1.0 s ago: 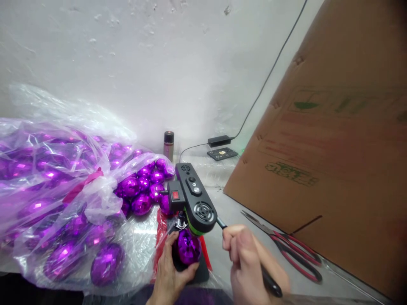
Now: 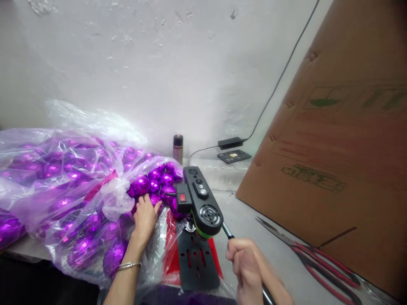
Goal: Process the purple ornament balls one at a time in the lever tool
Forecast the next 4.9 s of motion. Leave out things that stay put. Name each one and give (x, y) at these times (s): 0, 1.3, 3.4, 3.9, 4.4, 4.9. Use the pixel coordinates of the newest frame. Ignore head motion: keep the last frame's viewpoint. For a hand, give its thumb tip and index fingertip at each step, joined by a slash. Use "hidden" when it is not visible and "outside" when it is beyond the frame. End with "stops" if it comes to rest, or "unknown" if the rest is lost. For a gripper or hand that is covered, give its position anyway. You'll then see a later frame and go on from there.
press lever with black grip: (243, 258) (252, 258) hidden (239, 257) (238, 257) (248, 252)
purple ornament ball: (153, 203) (189, 247) (198, 259) (199, 258) (200, 258) (200, 255)
left hand: (156, 201)/(149, 195) (191, 256)/(177, 233) (201, 264)/(191, 241) (202, 263)/(191, 238) stops
right hand: (244, 243)/(233, 278) (244, 233)/(233, 268) unknown

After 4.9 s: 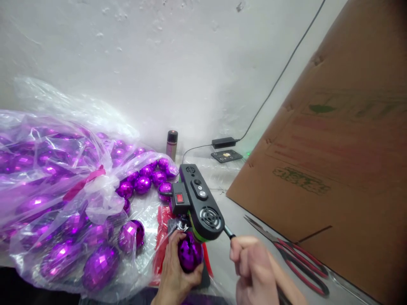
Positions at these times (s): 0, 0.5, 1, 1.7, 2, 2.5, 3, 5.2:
press lever with black grip: (248, 259) (243, 261) (239, 263) (254, 268) (259, 269) (256, 266) (256, 267) (238, 264)
purple ornament ball: (131, 236) (131, 236) (134, 237) (159, 262) (168, 252) (184, 251) (185, 253) (191, 254)

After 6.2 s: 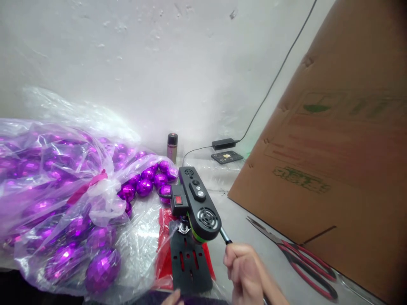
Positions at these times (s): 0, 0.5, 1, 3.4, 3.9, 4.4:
purple ornament ball: hidden hidden (154, 229) (191, 258) stops

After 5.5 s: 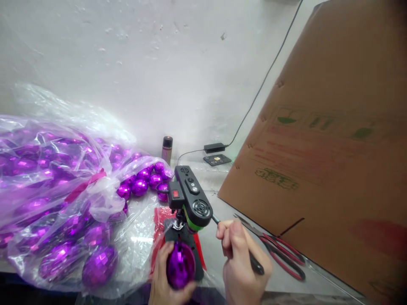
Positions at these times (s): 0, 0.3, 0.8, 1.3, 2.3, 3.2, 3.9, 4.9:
press lever with black grip: (237, 243) (237, 244) (237, 245) (238, 246) (239, 244) (226, 244) (225, 246) hidden
purple ornament ball: (163, 193) (163, 193) (167, 224) (173, 274) (177, 246) (184, 254) (184, 255) (187, 251)
left hand: (187, 275)/(175, 247) (167, 252)/(169, 240) unknown

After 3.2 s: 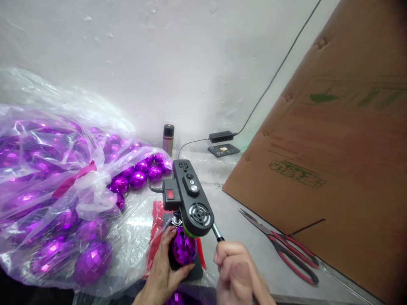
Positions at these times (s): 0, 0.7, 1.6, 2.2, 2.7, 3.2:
purple ornament ball: (138, 180) (138, 180) (138, 180) (138, 180) (138, 178) (140, 233)

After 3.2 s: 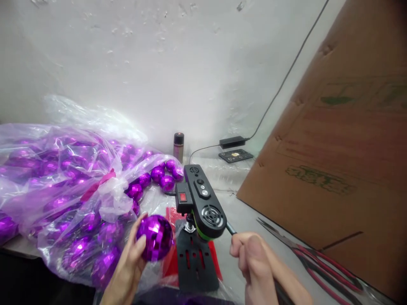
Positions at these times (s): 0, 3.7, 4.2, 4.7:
purple ornament ball: (167, 183) (167, 183) (159, 203) (147, 231)

